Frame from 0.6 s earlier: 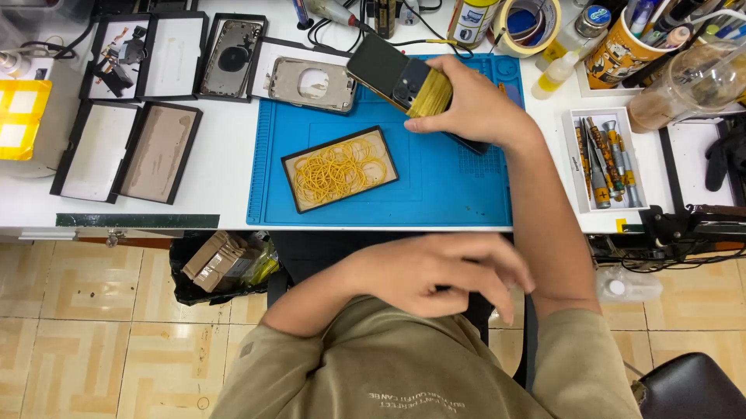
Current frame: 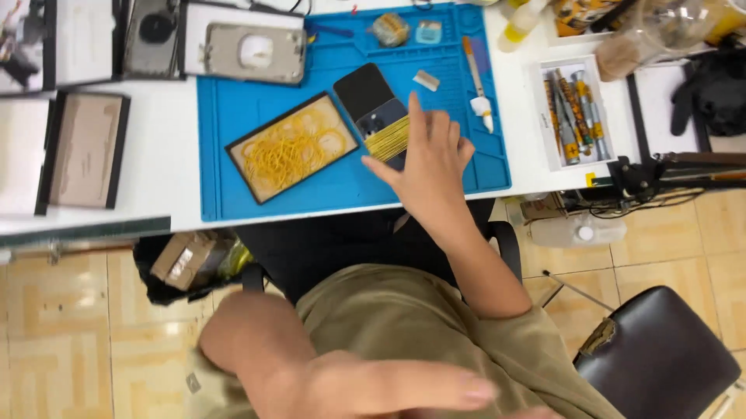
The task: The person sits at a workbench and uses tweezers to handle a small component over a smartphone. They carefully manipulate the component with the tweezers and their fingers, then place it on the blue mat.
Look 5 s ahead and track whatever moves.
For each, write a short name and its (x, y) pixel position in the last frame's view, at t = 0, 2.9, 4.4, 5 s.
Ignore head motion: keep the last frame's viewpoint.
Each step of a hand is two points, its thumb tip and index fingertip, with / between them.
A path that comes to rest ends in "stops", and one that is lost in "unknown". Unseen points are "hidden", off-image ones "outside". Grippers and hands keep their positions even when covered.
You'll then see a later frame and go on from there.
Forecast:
right hand: (368, 160)/(416, 99) (463, 300)/(460, 306) (421, 80)/(424, 72) (418, 86)/(427, 80)

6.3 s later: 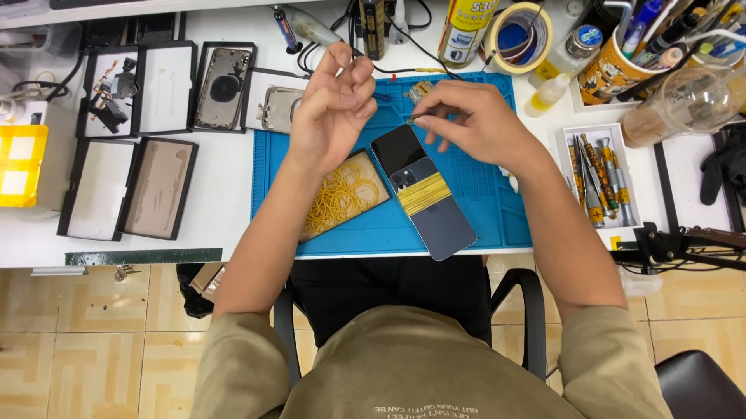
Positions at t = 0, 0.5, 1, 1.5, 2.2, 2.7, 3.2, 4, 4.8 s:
small metal razor blade: (417, 118) (421, 141) (396, 140) (386, 197) (388, 200) stops
left hand: (355, 105)/(343, 71) (349, 106)/(324, 84) (348, 113)/(327, 87) (352, 159)/(335, 139) (358, 162)/(334, 149) (355, 165)/(335, 152) (355, 165)/(336, 153) stops
right hand: (418, 125)/(415, 121) (394, 129)/(410, 93) (382, 126)/(379, 88) (372, 168)/(377, 158) (376, 167)/(380, 158) (377, 170)/(383, 163) stops

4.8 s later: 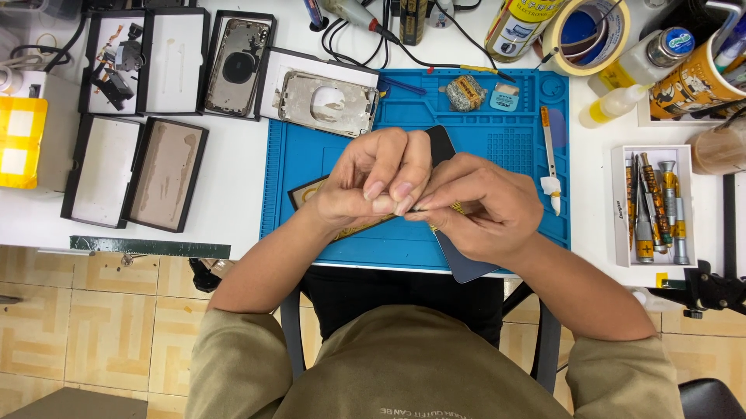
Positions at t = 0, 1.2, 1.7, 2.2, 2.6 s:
left hand: (393, 208)/(373, 190) (396, 209)/(377, 158) (398, 205)/(379, 156) (403, 196)/(378, 153) (398, 215)/(368, 165)

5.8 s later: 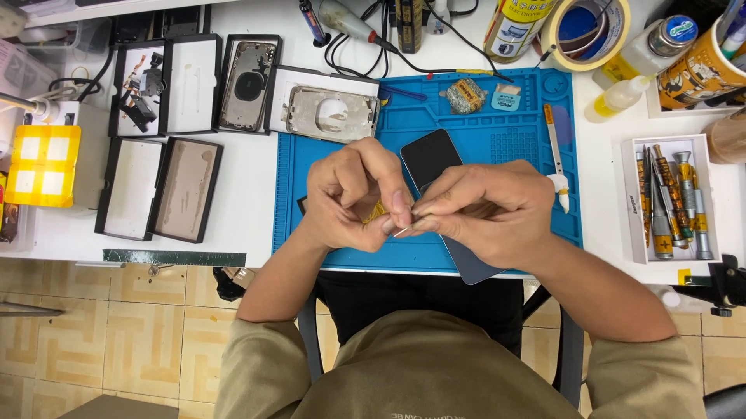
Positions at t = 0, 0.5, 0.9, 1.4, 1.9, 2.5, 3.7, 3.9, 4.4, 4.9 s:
small metal razor blade: (404, 228) (406, 222) (406, 220) (406, 219) (406, 215) (407, 215) (411, 204) (409, 211) (410, 206) (409, 204)
left hand: (408, 223)/(352, 210) (407, 215)/(351, 208) (405, 210)/(346, 203) (409, 210)/(348, 203) (409, 205)/(349, 201) (409, 200)/(349, 205) (409, 193)/(348, 199) stops
right hand: (415, 209)/(415, 208) (419, 208)/(419, 207) (417, 208)/(417, 207) (426, 203)/(422, 203) (428, 200)/(427, 199) (424, 197)/(422, 194) (430, 188)/(428, 189) (422, 195)/(422, 194) (427, 193)/(424, 191) (424, 190)/(422, 188)

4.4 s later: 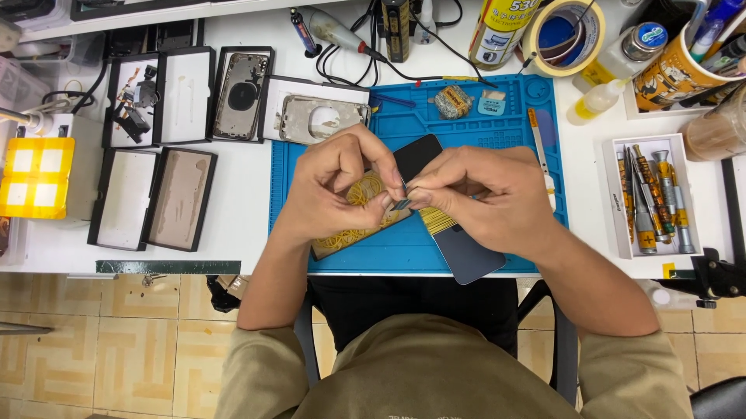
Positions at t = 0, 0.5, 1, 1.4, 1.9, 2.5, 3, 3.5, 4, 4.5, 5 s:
small metal razor blade: (401, 204) (401, 202) (400, 202) (403, 197) (403, 195) (408, 199) (471, 180) (439, 206) (411, 219) (404, 212) (405, 219)
left hand: (397, 194)/(342, 199) (396, 192)/(340, 196) (397, 192)/(344, 195) (398, 185)/(347, 191) (400, 183)/(347, 188) (400, 189)/(343, 196) (385, 206)/(339, 196) (385, 211)/(341, 211) (382, 227)/(317, 233) (380, 216)/(309, 234) (346, 260)/(380, 225)
right hand: (417, 191)/(414, 188) (414, 188)/(413, 186) (413, 187)/(412, 186) (418, 182)/(414, 181) (415, 180)/(416, 178) (423, 186)/(424, 184) (487, 160)/(478, 145) (439, 209)/(439, 185) (419, 225)/(424, 203) (420, 216)/(424, 204) (416, 217)/(424, 201)

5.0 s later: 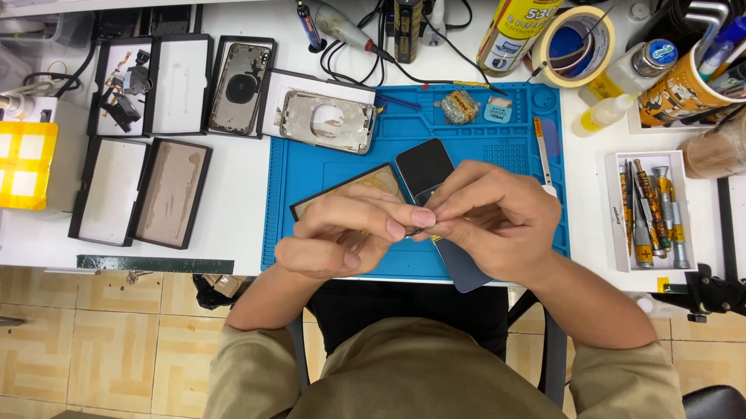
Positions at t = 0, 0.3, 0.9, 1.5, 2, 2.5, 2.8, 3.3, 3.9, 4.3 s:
small metal razor blade: (420, 230) (421, 231) (421, 228) (423, 231) (420, 233) (418, 232) (428, 218) (448, 219) (433, 256) (423, 256)
left hand: (355, 269)/(396, 237) (355, 272)/(399, 241) (413, 240)/(356, 264) (400, 247)/(386, 251) (354, 260)/(397, 250) (340, 248)/(396, 250) (381, 266)/(346, 233) (387, 235)/(320, 214) (398, 256)/(330, 242) (400, 257)/(325, 251)
right hand: (431, 228)/(441, 213) (431, 233)/(444, 216) (438, 230)/(441, 215) (444, 229)/(447, 214) (444, 232)/(443, 216) (443, 229)/(442, 213) (443, 223)/(445, 206) (449, 223)/(455, 190) (443, 254)/(447, 232) (437, 253)/(445, 234)

